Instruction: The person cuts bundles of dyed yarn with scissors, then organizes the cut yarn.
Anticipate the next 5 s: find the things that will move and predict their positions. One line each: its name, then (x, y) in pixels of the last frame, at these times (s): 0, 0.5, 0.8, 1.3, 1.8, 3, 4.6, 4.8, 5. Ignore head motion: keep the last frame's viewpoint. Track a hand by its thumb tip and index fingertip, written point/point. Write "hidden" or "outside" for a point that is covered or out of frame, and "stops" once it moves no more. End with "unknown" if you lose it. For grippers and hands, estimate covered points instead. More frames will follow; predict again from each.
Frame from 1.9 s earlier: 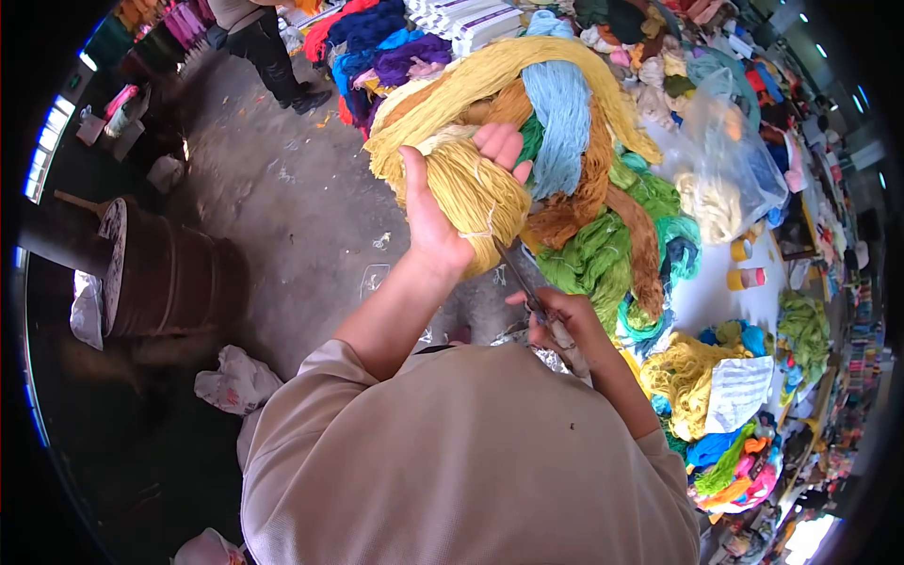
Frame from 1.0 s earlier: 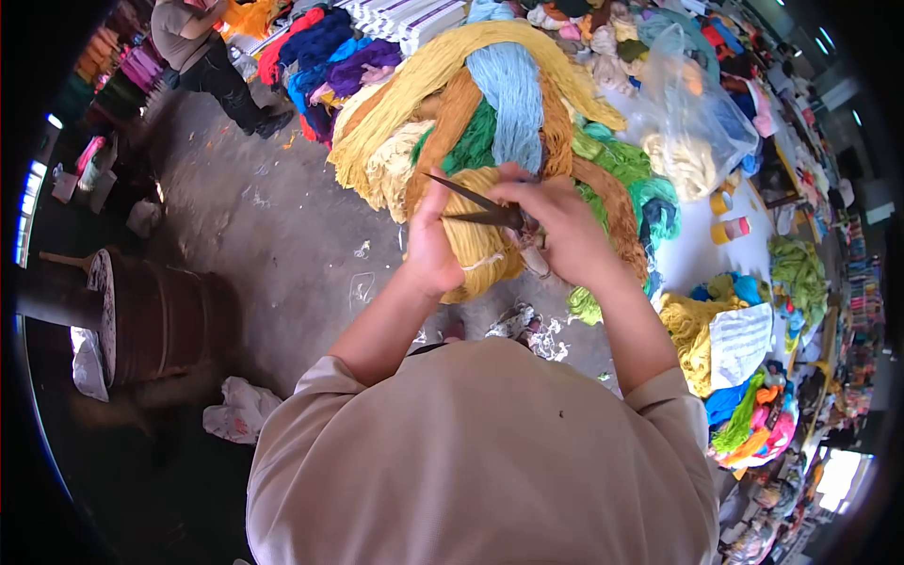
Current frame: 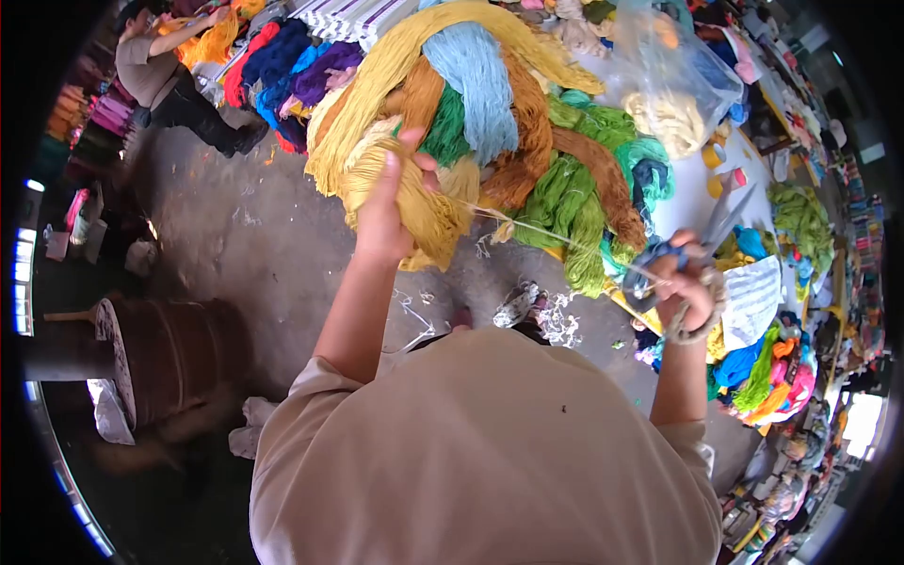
yellow yarn skein: (421, 209) (455, 225) (441, 189) (466, 178) (494, 199) (442, 227) (463, 215) (431, 202) (431, 218)
large scissors with wrapped handles: (695, 261) (485, 93) (502, 235) (568, 220) (523, 239) (500, 266) (642, 242) (570, 266) (533, 272)
left hand: (394, 154)/(420, 132) (416, 157)/(464, 144) (369, 128)/(425, 86) (408, 80)/(418, 70) (444, 169)/(470, 171) (429, 206)/(456, 222) (332, 175)/(405, 103) (336, 156)/(451, 112) (336, 162)/(450, 121)
right hand: (678, 283)/(670, 238) (441, 82)/(441, 10) (453, 260)/(479, 174) (557, 214)/(538, 196) (512, 266)/(499, 238) (494, 284)/(482, 303) (618, 282)/(619, 214) (562, 287)/(547, 251) (530, 290)/(509, 273)

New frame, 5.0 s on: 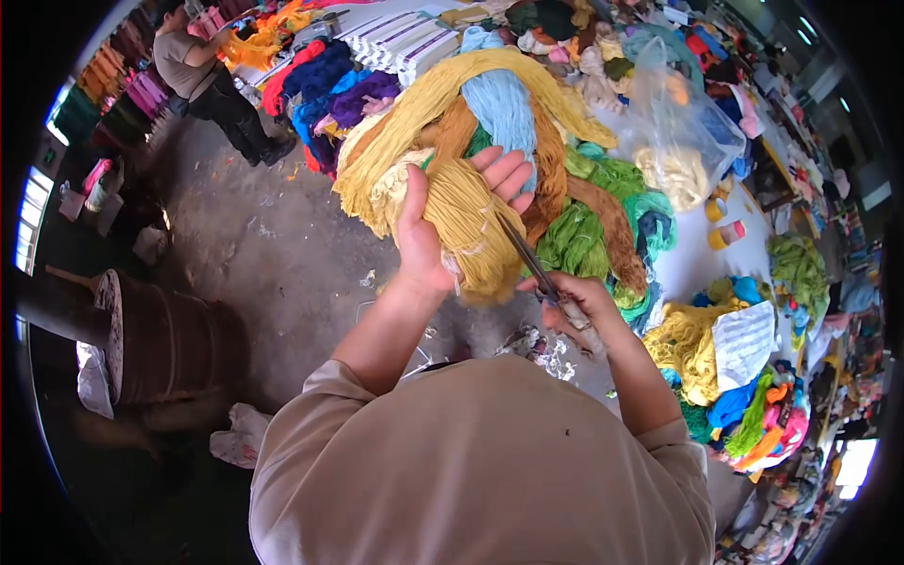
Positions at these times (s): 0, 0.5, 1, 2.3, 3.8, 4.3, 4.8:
yellow yarn skein: (470, 226) (467, 234) (486, 248) (464, 230) (476, 235) (489, 241) (500, 236)
large scissors with wrapped handles: (548, 287) (543, 283) (554, 275) (611, 318) (543, 308) (549, 292) (526, 294)
left hand: (400, 166)/(494, 150) (406, 173)/(494, 163) (425, 178)/(510, 174) (428, 191)/(473, 175) (412, 182)/(497, 165) (428, 184)/(509, 175) (461, 201)/(510, 197)
right hand: (544, 302)/(527, 287) (529, 311)/(523, 288) (534, 304)/(528, 282) (610, 317)/(606, 299) (537, 331)/(526, 305) (532, 324)/(531, 291) (520, 299)/(515, 272)

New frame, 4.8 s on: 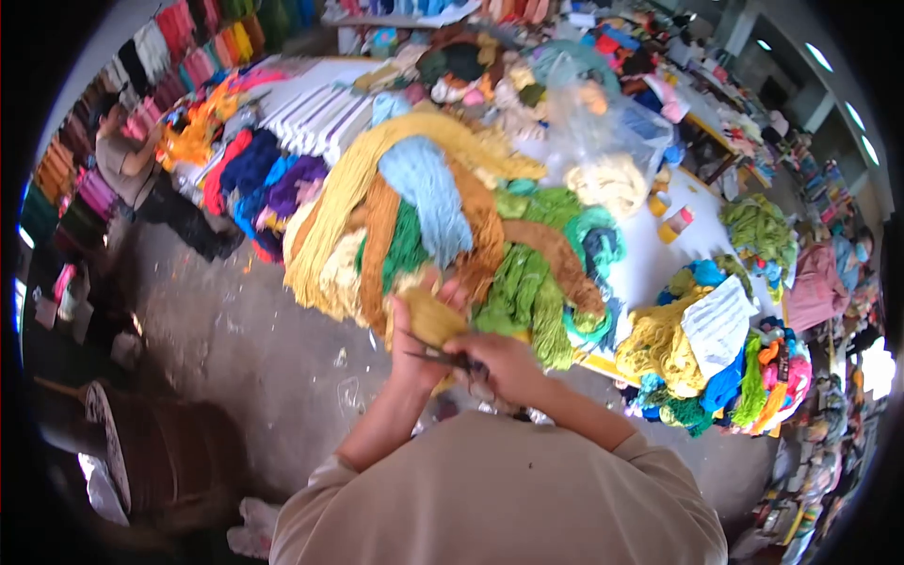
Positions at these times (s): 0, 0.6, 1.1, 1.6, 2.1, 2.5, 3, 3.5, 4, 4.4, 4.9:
yellow yarn skein: (432, 318) (442, 327) (479, 334) (523, 347) (423, 283) (401, 85) (437, 180) (423, 188) (419, 186) (429, 187) (433, 180)
large scissors with wrapped handles: (469, 366) (600, 367) (614, 322) (623, 327) stops
left hand: (387, 295)/(435, 276) (370, 278)/(398, 271) (418, 306)/(438, 303) (449, 341)/(467, 297) (276, 245)/(297, 237) outside (435, 126)/(432, 103) (435, 206)/(432, 192) (454, 269)/(441, 263) (447, 251)/(464, 258) (461, 251)/(474, 259)
right hand: (464, 372)/(452, 349) (601, 363)/(593, 360) (610, 331)/(624, 328) (570, 347)/(527, 318) (538, 308)/(510, 295) (438, 261)/(431, 246) (462, 263)/(452, 271) (464, 292)/(463, 292) (454, 280)/(457, 269) (478, 280)/(477, 276) (469, 262)/(471, 258)

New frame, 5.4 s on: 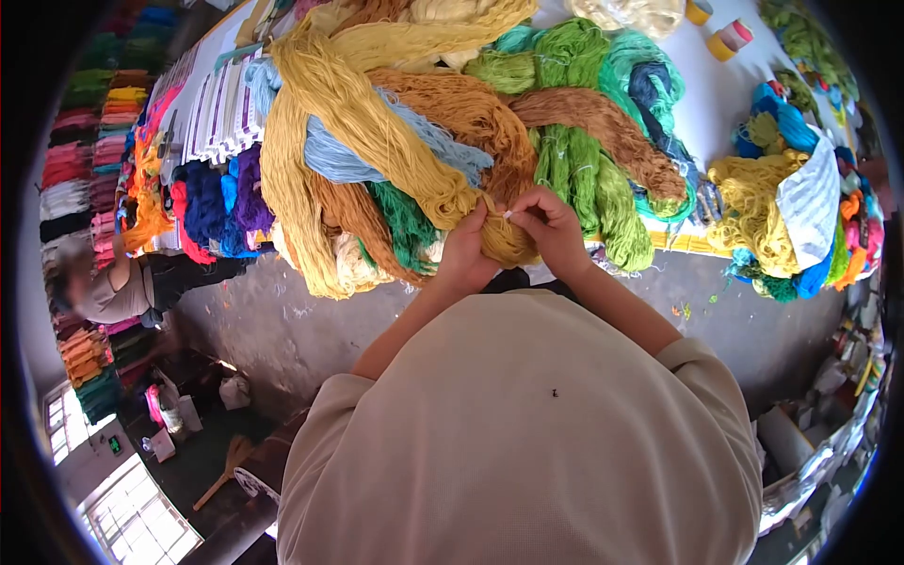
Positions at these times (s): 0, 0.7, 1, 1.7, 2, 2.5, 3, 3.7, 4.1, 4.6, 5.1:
yellow yarn skein: (381, 138) (379, 130) (378, 133) (381, 139) (385, 139) (380, 133) (393, 163) (412, 171) stops
small white tag: (508, 213) (505, 226) (503, 232) (517, 229) (535, 212) (568, 184) (589, 201) hidden hidden hidden hidden
left hand: (478, 200)/(503, 200) (452, 186)/(467, 201) (454, 188)/(472, 195) (471, 192)/(484, 200) (475, 191)/(487, 202) (451, 188)/(470, 208) (470, 239)/(462, 232) (730, 211)/(728, 218) (735, 218)/(732, 223) (733, 222)/(731, 225) (739, 226)/(734, 229)
right hand: (513, 217)/(517, 214) (516, 235)/(518, 227) (508, 236)/(507, 226) (521, 229)/(527, 224) (536, 211)/(538, 210) (570, 182)/(573, 185) (595, 202)/(591, 198) (747, 234)/(752, 227) (759, 235)/(761, 228) (757, 231)/(760, 223) (750, 236)/(749, 228)

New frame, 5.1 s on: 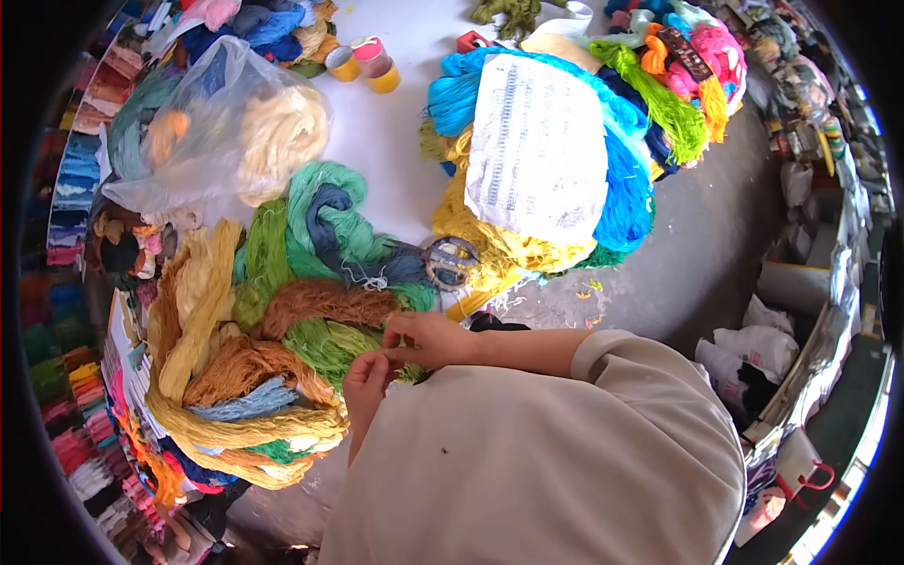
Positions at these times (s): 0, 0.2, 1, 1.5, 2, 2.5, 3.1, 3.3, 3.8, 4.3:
brown yarn skein: (328, 301) (328, 301) (328, 301) (300, 299) (313, 325) (240, 378) (201, 370) (227, 361) (237, 366) (227, 372)
left hand: (381, 355)/(388, 353) (379, 360)/(386, 357) (363, 399)/(354, 394) (299, 343)/(306, 334) (236, 365)/(241, 340) (200, 471)/(195, 455) (161, 441)/(153, 449) (161, 393)/(149, 402) (168, 378)/(151, 386) (337, 349)/(305, 332)
right hand: (394, 357)/(396, 344) (392, 360)/(395, 349) (424, 281)/(413, 258) (333, 310)/(308, 290) (331, 367)/(302, 360) (264, 364)/(237, 358) (262, 364)/(243, 353) (321, 319)/(304, 296) (454, 279)/(450, 251) (463, 270)/(455, 252)

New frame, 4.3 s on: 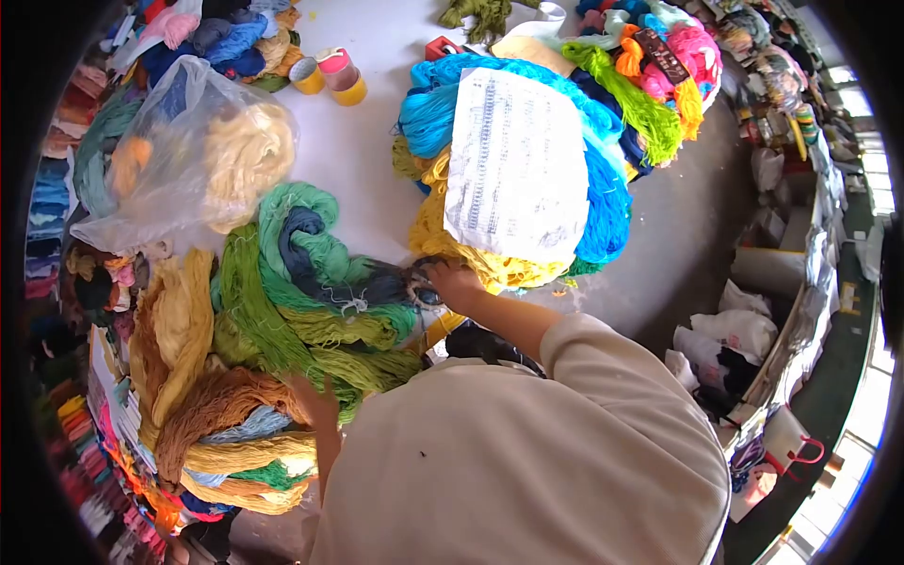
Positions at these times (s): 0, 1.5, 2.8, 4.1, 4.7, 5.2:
large scissors with wrapped handles: (422, 282) (451, 310) (429, 321) (339, 415) (392, 417) (394, 394)
olive green yarn skein: (278, 332) (273, 330) (282, 338) (295, 331) (315, 467) (332, 464)
left hand: (323, 377)/(290, 363) (363, 367)/(343, 349) (343, 389)/(321, 378) (311, 321)/(336, 309) (322, 426)/(292, 393) (311, 448)/(282, 425)
right hand: (443, 289)/(433, 271) (445, 322)/(443, 325) (441, 336)/(435, 297) (340, 432)/(323, 398) (403, 450)/(358, 413) (417, 445)/(376, 419)

